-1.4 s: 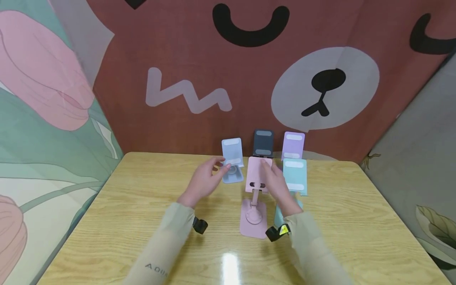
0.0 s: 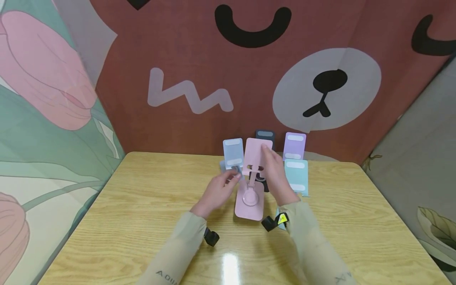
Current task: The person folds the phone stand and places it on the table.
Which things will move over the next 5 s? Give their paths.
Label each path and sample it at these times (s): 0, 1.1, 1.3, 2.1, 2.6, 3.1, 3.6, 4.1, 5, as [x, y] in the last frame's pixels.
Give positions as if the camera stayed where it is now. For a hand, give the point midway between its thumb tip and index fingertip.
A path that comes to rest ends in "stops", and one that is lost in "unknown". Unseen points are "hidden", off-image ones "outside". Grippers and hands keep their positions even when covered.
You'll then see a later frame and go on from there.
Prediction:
pink phone stand: [253, 179] [248, 155] [248, 154] [246, 152] [236, 160] [237, 161] [237, 161] [238, 162] [239, 166]
left hand: [241, 174] [237, 170] [236, 170] [231, 169] [226, 163] [226, 165] [227, 167] [229, 166] [238, 161]
right hand: [266, 145] [264, 125] [263, 124] [264, 132] [245, 150] [247, 151] [247, 149] [248, 150] [246, 154]

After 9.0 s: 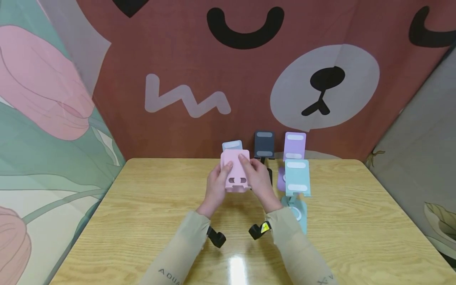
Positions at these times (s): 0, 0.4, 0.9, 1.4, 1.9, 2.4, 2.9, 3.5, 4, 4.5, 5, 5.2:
pink phone stand: [237, 171] [236, 172] [237, 173] [237, 174] [236, 175] [236, 175] [233, 173] [213, 170] [193, 174] [169, 174] [145, 177] [140, 181]
left hand: [234, 165] [234, 164] [234, 164] [234, 165] [233, 165] [234, 166] [229, 165] [211, 163] [192, 168] [165, 168] [140, 171] [132, 174]
right hand: [244, 160] [243, 161] [244, 162] [244, 163] [243, 164] [243, 165] [253, 158] [282, 153] [302, 160] [300, 166] stops

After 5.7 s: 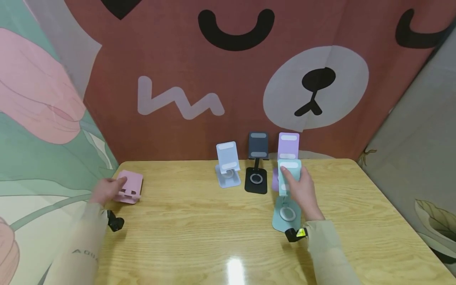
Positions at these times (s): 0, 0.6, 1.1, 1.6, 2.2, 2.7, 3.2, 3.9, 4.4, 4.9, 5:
teal phone stand: [288, 195] [288, 195] [288, 195] [288, 195] [287, 198] [286, 198] [284, 195] [271, 189] [261, 186] [243, 184] [241, 184]
left hand: [122, 181] [118, 189] [117, 192] [118, 183] [140, 167] [167, 162] [186, 166] [207, 173] [219, 176] [237, 183] [240, 184]
right hand: [290, 167] [290, 168] [290, 168] [290, 170] [289, 172] [289, 172] [291, 168] [281, 155] [271, 150] [258, 148] [255, 149]

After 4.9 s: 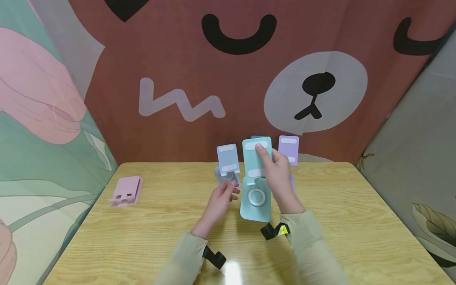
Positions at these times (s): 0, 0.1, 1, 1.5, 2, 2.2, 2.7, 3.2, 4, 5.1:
teal phone stand: [256, 179] [255, 179] [248, 182] [246, 183] [244, 183] [243, 183] [243, 184] [241, 184] [237, 186] [233, 190]
left hand: [238, 185] [241, 186] [241, 188] [239, 190] [235, 190] [234, 192] [236, 189] [234, 186] [230, 184] [226, 181]
right hand: [259, 150] [257, 151] [257, 149] [261, 153] [260, 155] [259, 155] [256, 156] [253, 158] [246, 163] [241, 174]

